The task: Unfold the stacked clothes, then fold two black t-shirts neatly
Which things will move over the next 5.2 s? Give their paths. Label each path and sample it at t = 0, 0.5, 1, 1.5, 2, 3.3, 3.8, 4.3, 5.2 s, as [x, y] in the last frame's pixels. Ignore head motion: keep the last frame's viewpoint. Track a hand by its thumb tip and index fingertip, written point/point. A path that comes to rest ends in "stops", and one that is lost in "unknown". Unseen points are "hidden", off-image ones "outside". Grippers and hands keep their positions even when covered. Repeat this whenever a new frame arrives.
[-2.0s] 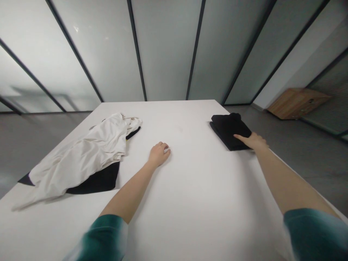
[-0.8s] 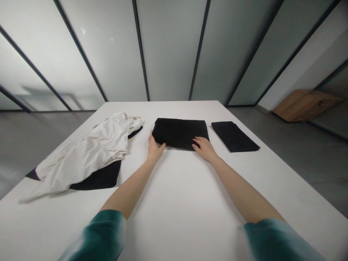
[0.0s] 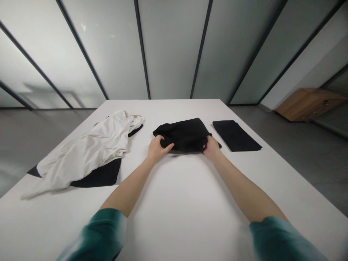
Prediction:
black t-shirt with pink print: [185, 136] [179, 139] [178, 137] [181, 139] [180, 142] [181, 137] hidden hidden [98, 147]
left hand: [171, 143]/[165, 140] [148, 136]/[146, 131] [170, 152]/[171, 144] [140, 134]/[145, 134] [152, 142]/[156, 136] [180, 134]/[175, 122] unknown
right hand: [204, 132]/[200, 136] [216, 131]/[216, 130] [186, 150]/[184, 143] [218, 129]/[211, 130] [203, 142]/[197, 135] [180, 126]/[176, 126] [219, 139]/[216, 142] [209, 143]/[208, 146] [209, 144]/[207, 146]

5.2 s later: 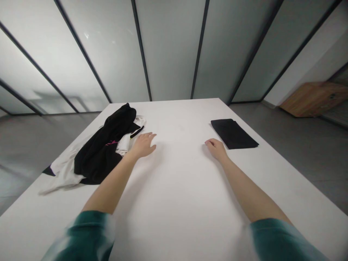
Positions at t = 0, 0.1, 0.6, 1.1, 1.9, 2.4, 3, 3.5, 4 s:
black Nike t-shirt: [234, 134] [234, 134] [234, 134] [222, 133] [170, 137] [182, 145] [183, 151] [168, 134] [182, 143]
left hand: [153, 145]/[155, 135] [164, 149]/[164, 139] [169, 148]/[168, 142] [170, 148]/[168, 142] [169, 148]/[170, 141] [166, 139]/[170, 137] [181, 156]/[178, 148] [177, 154]/[174, 143] unknown
right hand: [207, 142]/[205, 145] [207, 142]/[205, 145] [214, 140]/[214, 136] [218, 144]/[215, 139] [202, 144]/[198, 144] [194, 148]/[191, 145] [193, 149]/[195, 144] [192, 150]/[190, 147] [189, 153]/[187, 147]

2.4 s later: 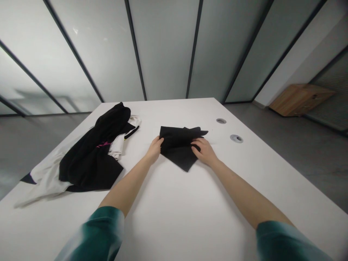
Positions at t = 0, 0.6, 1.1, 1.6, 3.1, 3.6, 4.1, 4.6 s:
black Nike t-shirt: [181, 145] [181, 151] [165, 133] [180, 142] [174, 140] [128, 130] [79, 118] [104, 159]
left hand: [163, 139]/[166, 137] [179, 157]/[175, 148] [174, 154]/[171, 143] unknown
right hand: [192, 147]/[189, 144] [190, 149]/[192, 144] [190, 150]/[187, 146] [187, 153]/[184, 147] [185, 136]/[180, 133] [207, 140]/[203, 141] [204, 142]/[201, 143] [202, 143]/[199, 144]

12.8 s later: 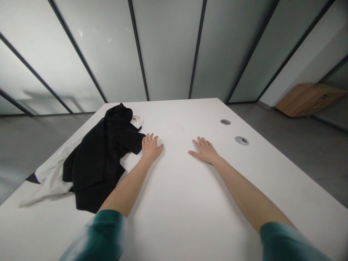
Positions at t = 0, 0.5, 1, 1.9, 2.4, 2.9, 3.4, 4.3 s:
black Nike t-shirt: [102, 156] [103, 155] [125, 151] [190, 146] [184, 144] [186, 143] [187, 143] [185, 146]
left hand: [162, 144]/[157, 137] [140, 140]/[141, 138] [173, 148]/[174, 149] [173, 157]/[172, 146] [163, 139]/[165, 145] [149, 140]/[150, 137] [174, 152]/[174, 151] [174, 153]/[173, 144]

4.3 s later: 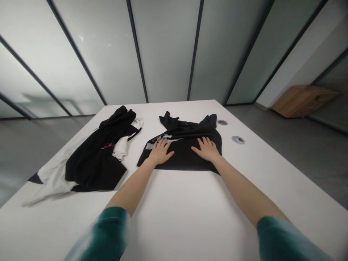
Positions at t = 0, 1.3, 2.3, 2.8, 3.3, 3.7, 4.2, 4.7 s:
black Nike t-shirt: [184, 145] [183, 156] [184, 167] [184, 171] [185, 174] [184, 167] [184, 174] [185, 175]
left hand: [174, 152]/[172, 144] [163, 142]/[156, 138] [164, 140]/[164, 132] [159, 132]/[159, 125] [160, 128]/[159, 126] [165, 126]/[158, 117] [163, 141]/[156, 134] [167, 148]/[163, 139]
right hand: [192, 147]/[198, 139] [191, 150]/[195, 141] [195, 138]/[195, 132] [201, 131]/[200, 124] [201, 127]/[201, 127] [201, 125]/[207, 115] [202, 143]/[205, 136] [198, 145]/[196, 138]

